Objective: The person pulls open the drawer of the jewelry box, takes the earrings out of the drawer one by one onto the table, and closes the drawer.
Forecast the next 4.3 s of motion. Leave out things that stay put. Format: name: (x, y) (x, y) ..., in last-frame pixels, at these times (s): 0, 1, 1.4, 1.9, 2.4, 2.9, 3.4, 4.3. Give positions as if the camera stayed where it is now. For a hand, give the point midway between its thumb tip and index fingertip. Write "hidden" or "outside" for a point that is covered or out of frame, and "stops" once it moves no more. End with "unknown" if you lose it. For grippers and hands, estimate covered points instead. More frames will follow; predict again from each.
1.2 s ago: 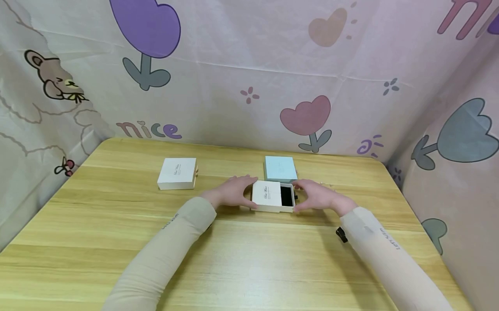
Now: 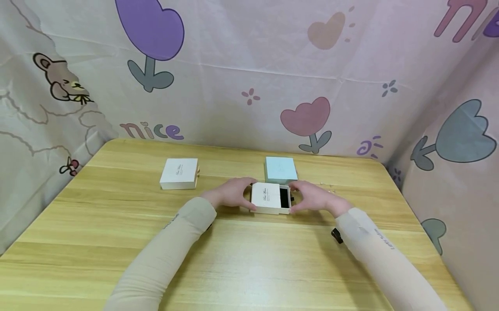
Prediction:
small white jewelry box with black pull tab: (269, 198) (267, 198) (266, 198) (264, 197) (261, 198) (249, 192) (250, 174) (251, 169)
left hand: (253, 196) (253, 197) (253, 197) (252, 197) (251, 197) (238, 190) (237, 175) (213, 169)
right hand: (284, 199) (275, 201) (275, 199) (272, 196) (283, 191) (290, 192) (293, 194) (299, 193)

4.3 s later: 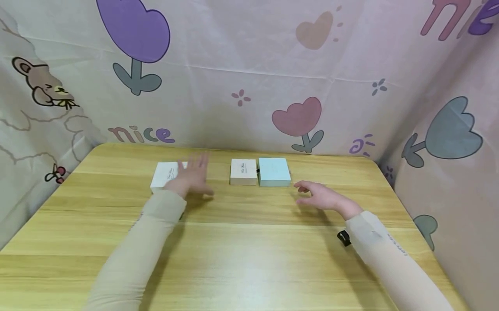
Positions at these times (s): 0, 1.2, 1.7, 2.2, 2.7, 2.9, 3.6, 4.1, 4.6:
white jewelry box with peach drawer: (169, 176) (188, 185) (214, 198) (238, 203) (249, 201) (249, 201) (256, 199) (261, 198) (261, 198)
left hand: (205, 172) (180, 186) (208, 196) (234, 199) (246, 204) (245, 203) unknown
right hand: (292, 194) (289, 195) (289, 195) (288, 196) (291, 197) (292, 198) (286, 198) (285, 197) (278, 198)

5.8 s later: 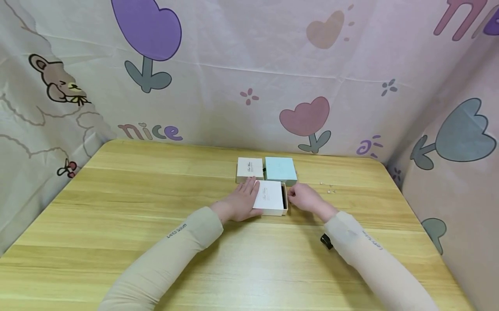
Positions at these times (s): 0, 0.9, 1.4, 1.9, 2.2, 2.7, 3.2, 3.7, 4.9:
pearl earring: hidden (285, 193) (285, 193) (285, 193) (285, 193) (285, 193) (286, 192) (287, 194) (310, 185)
right hand: (285, 201) (293, 202) (298, 202) (299, 203) (299, 196) (283, 194) (285, 195) (287, 194) (312, 185)

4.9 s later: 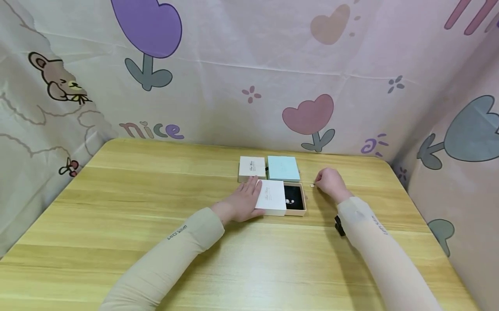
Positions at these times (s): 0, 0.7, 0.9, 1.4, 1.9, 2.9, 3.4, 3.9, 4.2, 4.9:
pearl earring: (289, 201) (289, 201) (289, 201) (289, 201) (290, 202) (312, 184) (318, 187) (320, 188) hidden hidden
right hand: (315, 184) (307, 182) (298, 186) (289, 205) (289, 205) (311, 184) (319, 189) (321, 191) (312, 188) (297, 199)

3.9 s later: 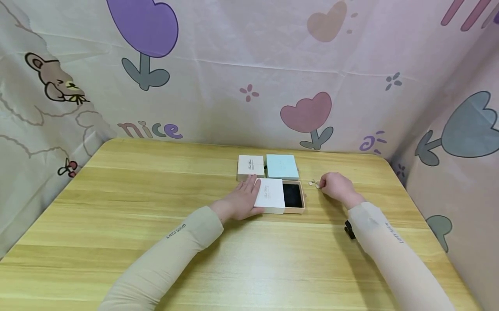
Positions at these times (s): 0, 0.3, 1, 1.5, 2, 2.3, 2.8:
right hand: (319, 189) (311, 186) (296, 197) (296, 196) (291, 196) (290, 196) unknown

